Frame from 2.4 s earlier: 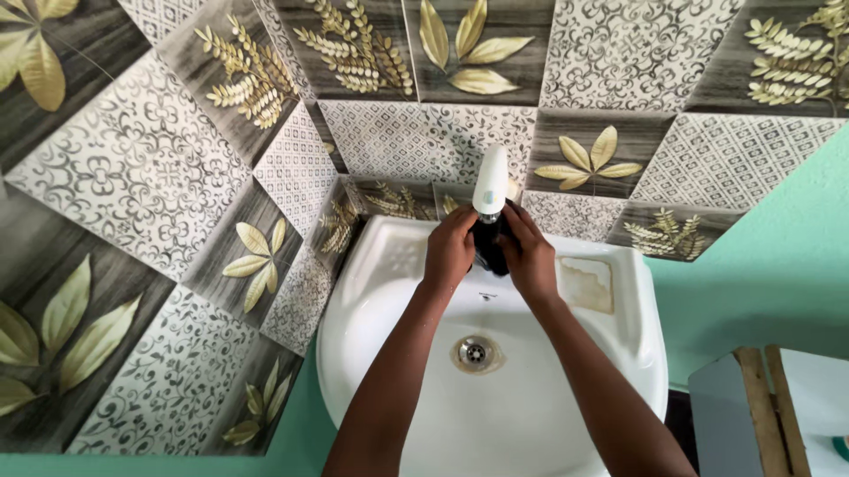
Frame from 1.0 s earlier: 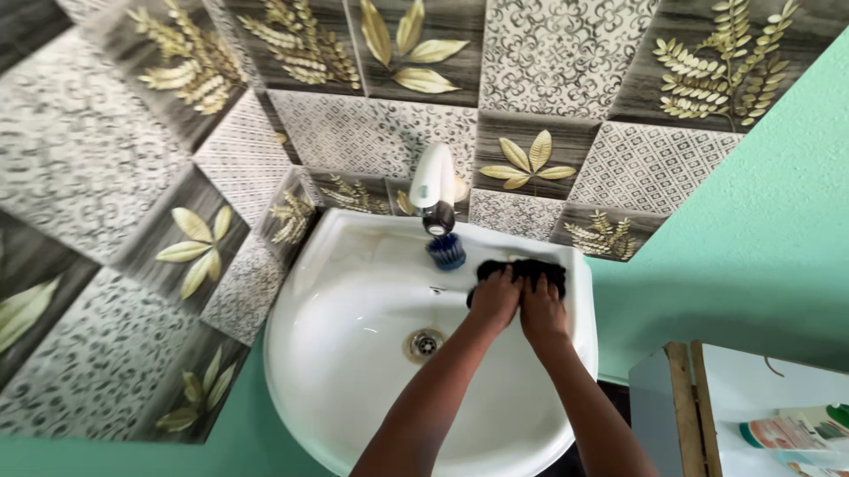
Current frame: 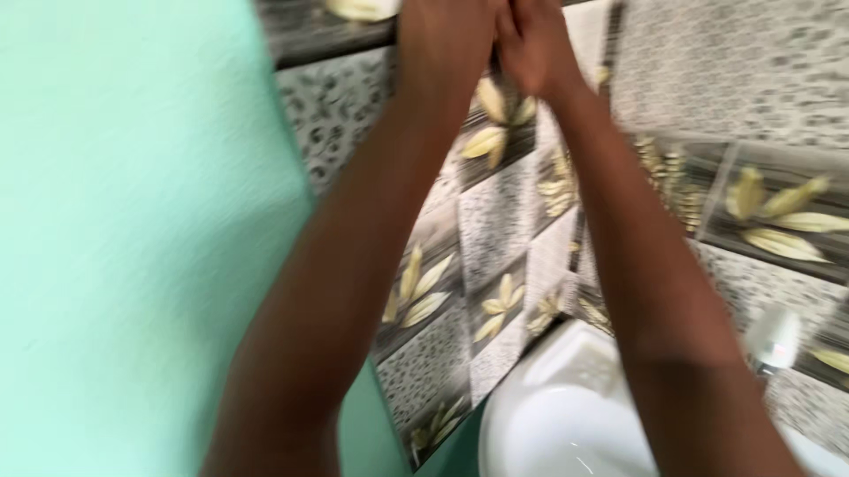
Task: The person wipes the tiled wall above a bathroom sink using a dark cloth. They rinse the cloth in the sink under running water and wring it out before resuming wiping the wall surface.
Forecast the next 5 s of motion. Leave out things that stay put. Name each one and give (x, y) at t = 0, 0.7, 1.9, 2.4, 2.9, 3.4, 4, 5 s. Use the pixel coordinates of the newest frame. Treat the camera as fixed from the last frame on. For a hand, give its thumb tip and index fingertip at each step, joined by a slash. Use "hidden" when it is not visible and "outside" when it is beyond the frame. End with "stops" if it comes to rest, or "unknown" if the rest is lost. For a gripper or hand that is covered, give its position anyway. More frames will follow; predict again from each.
black cloth: hidden (418, 411) (394, 323) outside outside outside outside outside
left hand: (522, 56)/(522, 19) (399, 355)/(420, 347) (390, 350)/(386, 318) unknown

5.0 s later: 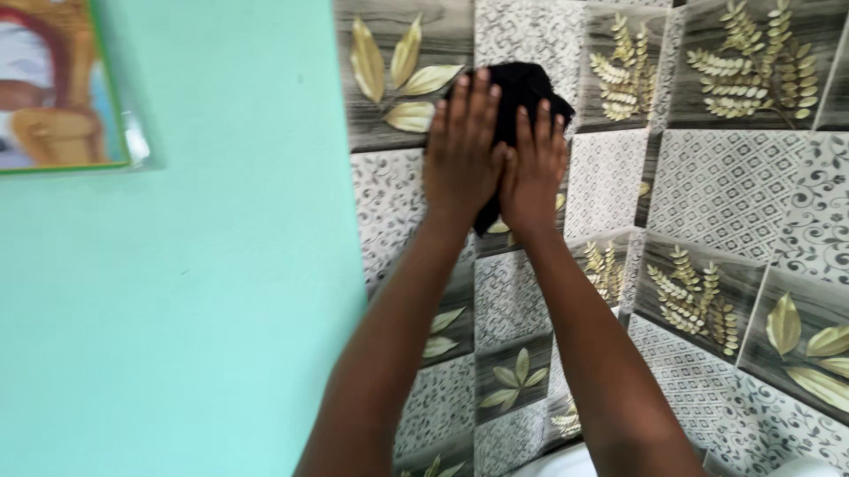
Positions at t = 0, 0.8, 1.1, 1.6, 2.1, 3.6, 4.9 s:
black cloth: (508, 122) (595, 199) (553, 178) (413, 232) (475, 265) (447, 282) (616, 342)
left hand: (506, 140)/(490, 83) (596, 207)/(610, 162) (541, 206)/(545, 149) (413, 257)/(389, 214) (476, 300)/(453, 265) (436, 318)/(430, 280) (598, 380)/(610, 346)
right hand: (509, 147)/(523, 110) (600, 204)/(624, 175) (550, 192)/(572, 160) (424, 245)/(448, 203) (484, 282)/(496, 243) (454, 295)/(468, 263) (590, 377)/(607, 353)

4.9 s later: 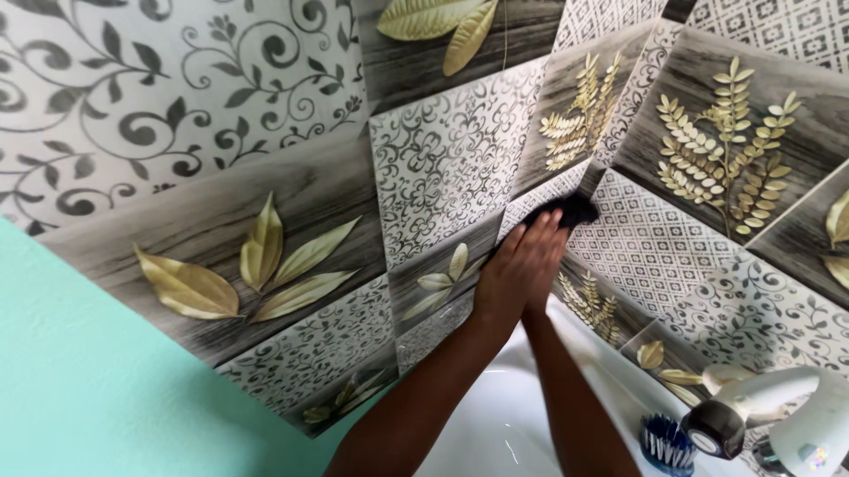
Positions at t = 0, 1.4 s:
black cloth: (562, 215) (421, 278)
left hand: (535, 260)/(560, 225) (402, 324)/(411, 290)
right hand: (520, 245)/(545, 222) (422, 301)/(441, 274)

